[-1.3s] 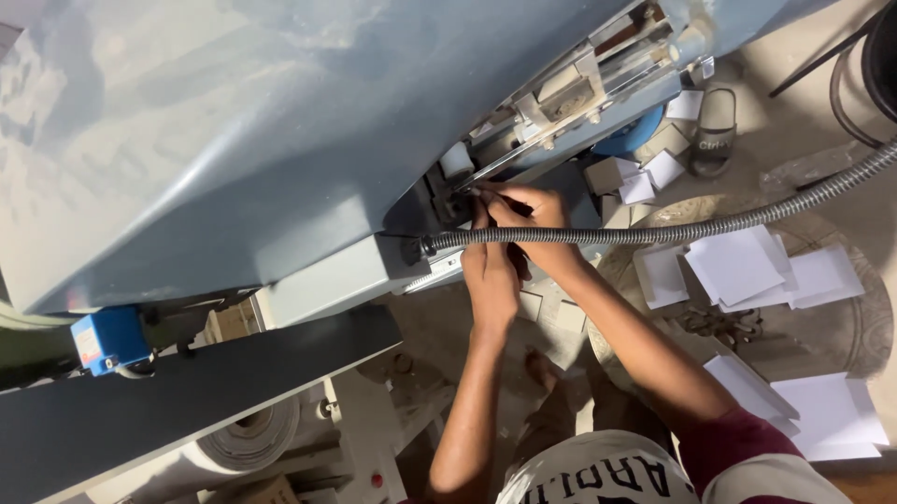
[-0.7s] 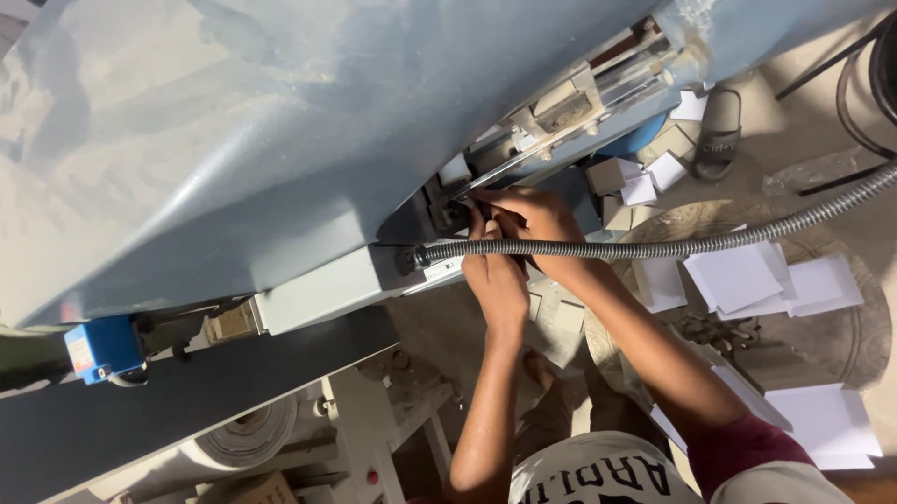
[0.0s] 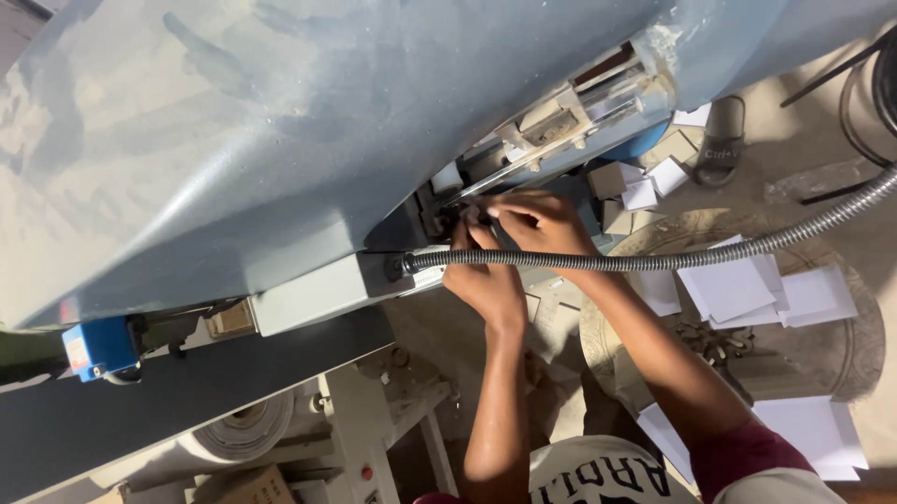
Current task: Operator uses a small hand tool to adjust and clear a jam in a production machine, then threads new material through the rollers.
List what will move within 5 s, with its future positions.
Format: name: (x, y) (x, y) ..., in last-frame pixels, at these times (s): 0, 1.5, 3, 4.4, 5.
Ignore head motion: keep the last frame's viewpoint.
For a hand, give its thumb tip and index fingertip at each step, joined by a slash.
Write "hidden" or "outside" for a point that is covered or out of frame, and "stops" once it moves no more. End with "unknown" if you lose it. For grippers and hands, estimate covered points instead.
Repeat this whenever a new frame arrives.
left hand: (471, 225)/(471, 211) (506, 414)/(491, 373) (511, 341)/(493, 309) (500, 295)/(485, 250) (500, 297)/(494, 275)
right hand: (500, 213)/(491, 198) (473, 197)/(485, 211) (478, 195)/(485, 200) (495, 194)/(496, 187) (482, 195)/(483, 191)

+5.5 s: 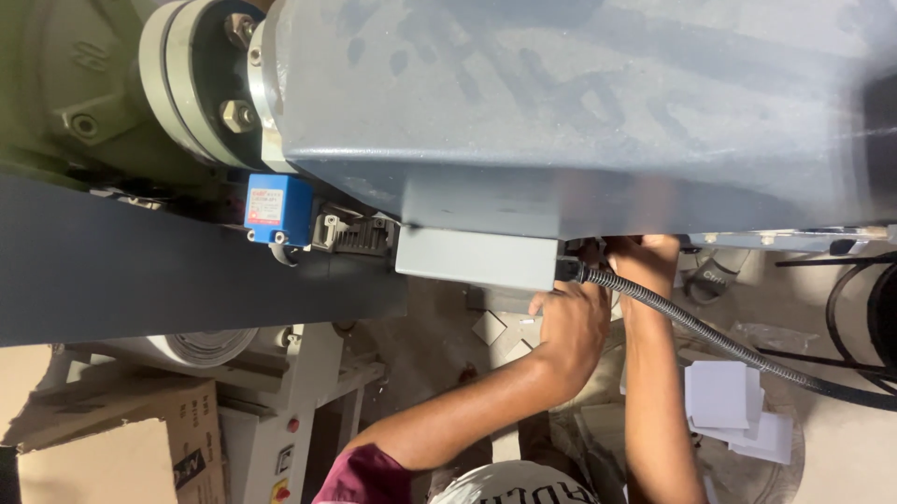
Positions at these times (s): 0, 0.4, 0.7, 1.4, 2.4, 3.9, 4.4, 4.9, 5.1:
small dark metal hand tool: hidden hidden (546, 360) hidden hidden (555, 340) (566, 313) (560, 318) (558, 320)
left hand: (572, 338)/(580, 288) (574, 342)/(575, 301) (574, 343)/(573, 309) (575, 371)/(586, 315) (545, 409)/(547, 359) (550, 399)/(552, 367) (632, 365)/(627, 308) (639, 342)/(631, 314) (653, 339)/(644, 322)
right hand: (610, 226)/(614, 215) (611, 251)/(606, 255) (605, 251)/(603, 247) (593, 266)/(600, 271) (588, 239)/(588, 257) (602, 278)/(608, 277) (598, 336)/(602, 322) (616, 356)/(599, 343) (619, 357)/(600, 346)

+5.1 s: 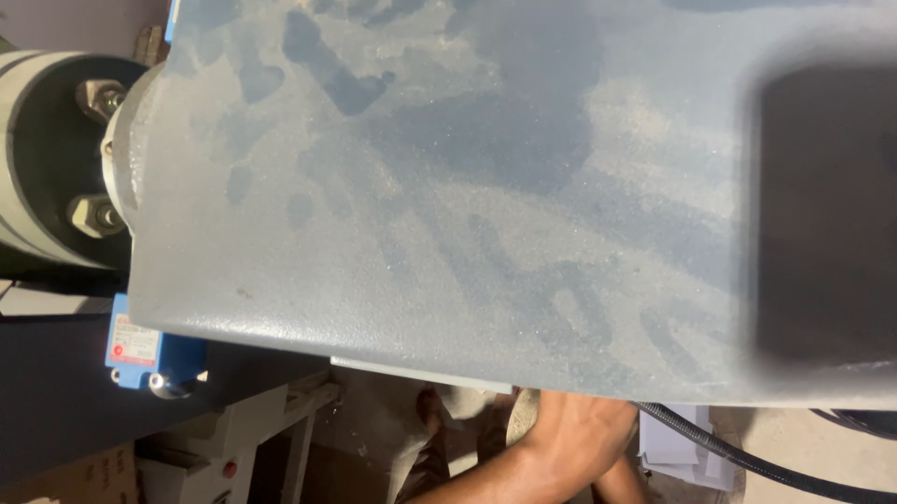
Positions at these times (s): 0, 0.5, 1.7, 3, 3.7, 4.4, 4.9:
left hand: (613, 409)/(604, 389) (625, 405)/(613, 378) (625, 396)/(618, 365) (609, 412)/(598, 387) (598, 399)/(575, 374) (601, 382)/(567, 374) (575, 379)/(536, 387)
right hand: (576, 403)/(558, 389) (584, 419)/(563, 407) (543, 383)/(538, 380) (569, 379)/(552, 368) (579, 349)/(560, 345) (569, 335)/(554, 331) (582, 325)/(556, 313)

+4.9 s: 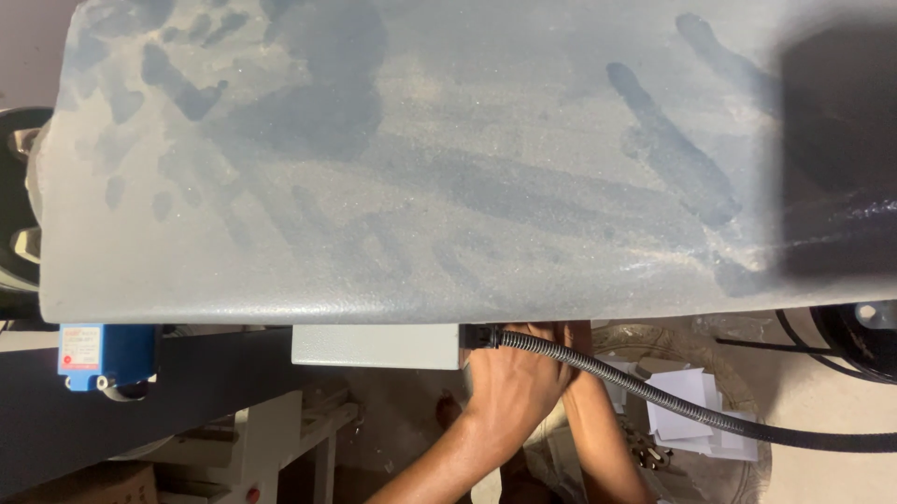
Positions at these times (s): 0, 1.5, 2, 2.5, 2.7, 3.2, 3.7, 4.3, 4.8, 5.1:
left hand: (564, 350)/(528, 364) (602, 327)/(598, 261) (579, 315)/(564, 250) (574, 312)/(586, 246) (556, 314)/(559, 245) (555, 319)/(552, 244) (560, 388)/(602, 315) (520, 501)/(534, 459) (530, 442)/(577, 368) (543, 301)/(539, 258)
right hand: (577, 303)/(551, 295) (511, 270)/(500, 272) (496, 263)/(489, 260) (498, 260)/(489, 265) (496, 260)/(489, 263) (506, 263)/(496, 264) (498, 262)/(491, 259) (514, 277)/(505, 271) (508, 276)/(501, 262) (500, 272)/(484, 266)

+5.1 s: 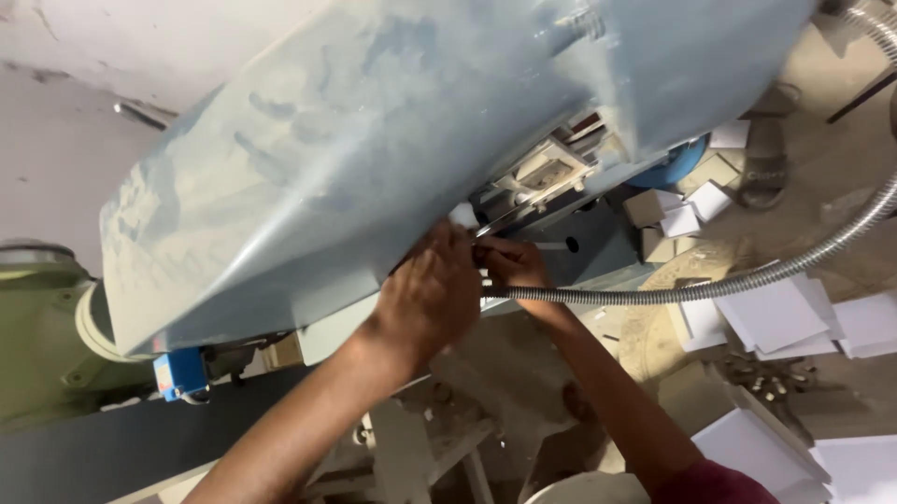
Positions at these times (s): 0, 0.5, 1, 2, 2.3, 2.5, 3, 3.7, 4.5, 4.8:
left hand: (462, 265)/(454, 233) (458, 275)/(441, 266) (450, 261)/(430, 251) (416, 262)/(432, 222) (420, 256)/(416, 230) (418, 252)/(416, 225) (413, 260)/(410, 239) (424, 268)/(419, 251) (422, 276)/(419, 252) (422, 262)/(422, 235)

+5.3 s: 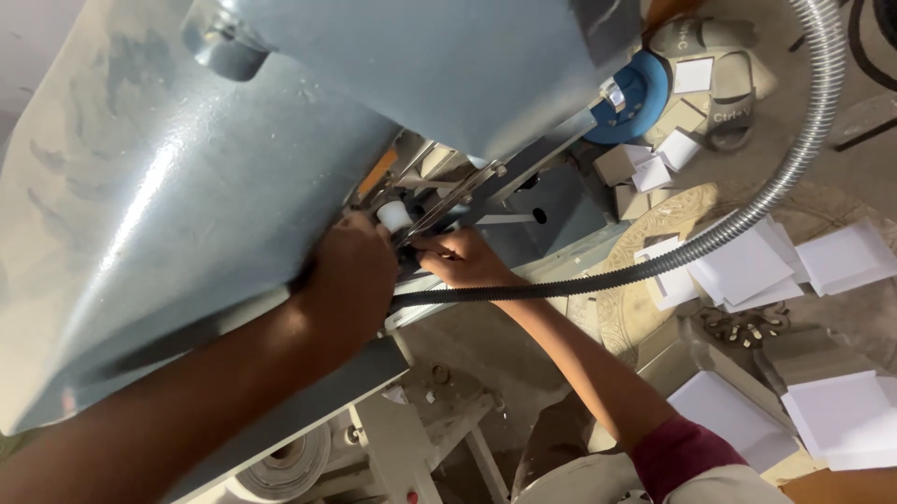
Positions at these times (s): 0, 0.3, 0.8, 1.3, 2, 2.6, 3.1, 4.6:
left hand: (368, 250)/(368, 217) (381, 256)/(394, 209) (388, 251)/(404, 204) (396, 248)/(405, 203) (369, 262)/(370, 230) (421, 341)/(425, 299) (499, 324)/(485, 288) (463, 302)/(455, 286)
right hand: (426, 259)/(409, 244) (432, 258)/(409, 242) (433, 259)/(411, 242) (428, 250)/(409, 239) (429, 254)/(417, 242) (428, 254)/(414, 240) (443, 249)/(431, 240) (441, 246)/(432, 249)

